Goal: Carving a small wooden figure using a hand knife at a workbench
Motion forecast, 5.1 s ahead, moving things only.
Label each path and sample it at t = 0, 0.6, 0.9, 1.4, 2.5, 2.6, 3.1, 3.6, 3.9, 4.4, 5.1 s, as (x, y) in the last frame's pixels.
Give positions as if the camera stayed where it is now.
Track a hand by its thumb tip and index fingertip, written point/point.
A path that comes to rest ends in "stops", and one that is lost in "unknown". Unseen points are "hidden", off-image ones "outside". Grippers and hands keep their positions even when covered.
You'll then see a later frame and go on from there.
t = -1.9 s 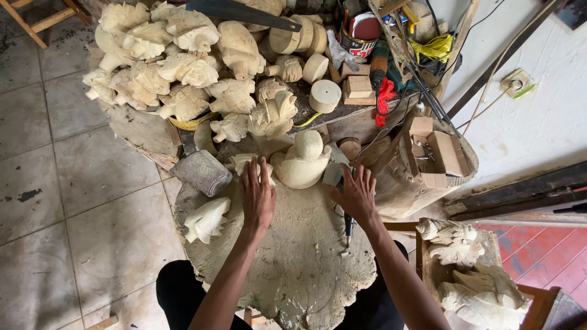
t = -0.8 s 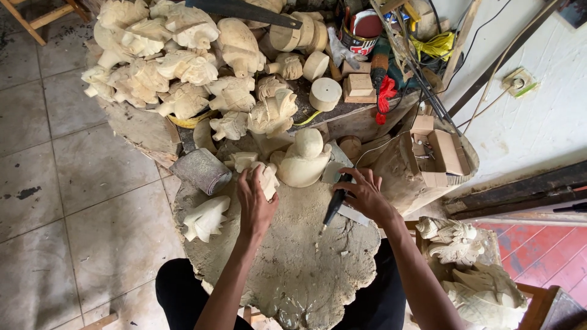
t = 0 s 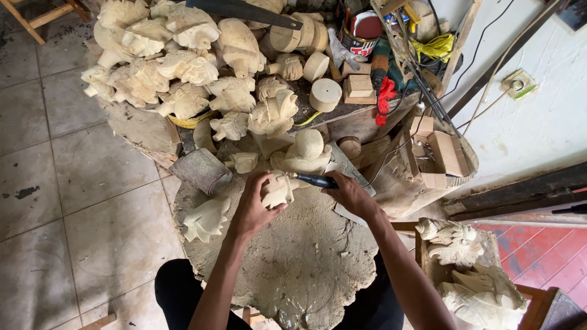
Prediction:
small carved wooden figure: (277, 191) (293, 199) (290, 196) (284, 193) (284, 181) stops
left hand: (286, 206)/(269, 173) (292, 216)/(287, 182) (286, 208)/(282, 180) (276, 195)/(275, 176) (298, 193)/(275, 159) (298, 193)/(276, 159) (297, 183)/(277, 154) (295, 182)/(278, 158) (300, 183)/(275, 158) (298, 185)/(271, 159) (293, 185)/(276, 161)
right hand: (324, 194)/(324, 180) (322, 192)/(316, 176) (331, 197)/(318, 176) (332, 199)/(314, 172) (327, 199)/(314, 174) (321, 197)/(315, 175) (320, 196)/(318, 179) (317, 184)/(305, 170) (315, 183)/(302, 167) stops

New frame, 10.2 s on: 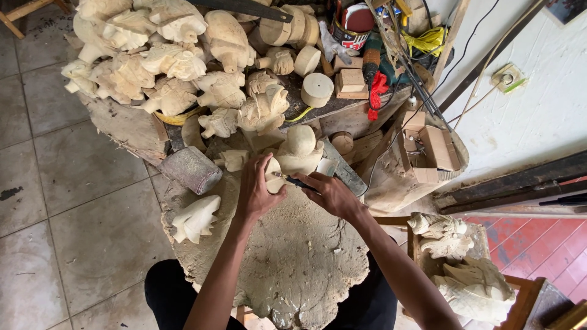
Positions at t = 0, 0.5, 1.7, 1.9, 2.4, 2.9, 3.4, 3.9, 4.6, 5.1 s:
left hand: (284, 189)/(270, 154) (286, 195)/(271, 159) (282, 189)/(270, 165) (284, 191)/(275, 165) (284, 191)/(275, 166) (285, 192)/(276, 166) (286, 192)/(275, 167) (285, 192)/(273, 167) (283, 190)/(272, 155) (283, 191)/(276, 155)

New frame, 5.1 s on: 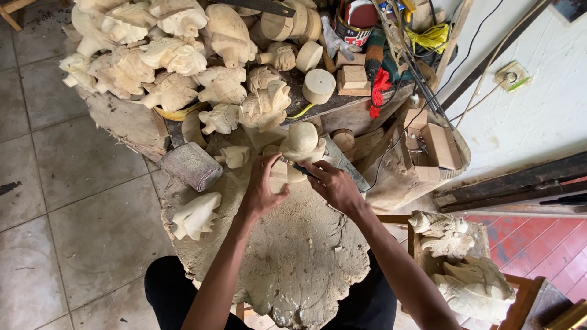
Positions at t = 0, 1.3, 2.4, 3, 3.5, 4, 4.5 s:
left hand: (285, 188)/(278, 152) (290, 185)/(275, 156) (291, 182)/(278, 157) (292, 180)/(276, 157) (295, 181)/(274, 157) (295, 179)/(274, 157) (287, 181)/(274, 159)

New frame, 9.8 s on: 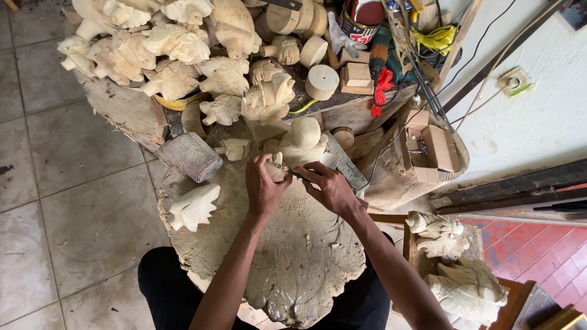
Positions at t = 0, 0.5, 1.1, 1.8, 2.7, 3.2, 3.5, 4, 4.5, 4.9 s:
black corded rotary carving tool: (301, 176) (300, 178) (301, 173) (304, 170) (311, 171) (312, 169) (309, 170) stops
left hand: (292, 173)/(270, 156) (290, 175)/(269, 156) (294, 176)/(270, 154) (284, 181)/(267, 154) (298, 178)/(284, 163) (286, 167)/(284, 152) (285, 171)/(276, 156) stops
right hand: (305, 181)/(294, 169) (304, 184)/(294, 172) (304, 180)/(292, 166) (307, 176)/(294, 160) (313, 178)/(305, 161) (312, 174)/(305, 157) (309, 175)/(301, 160) (308, 176)/(298, 163) stops

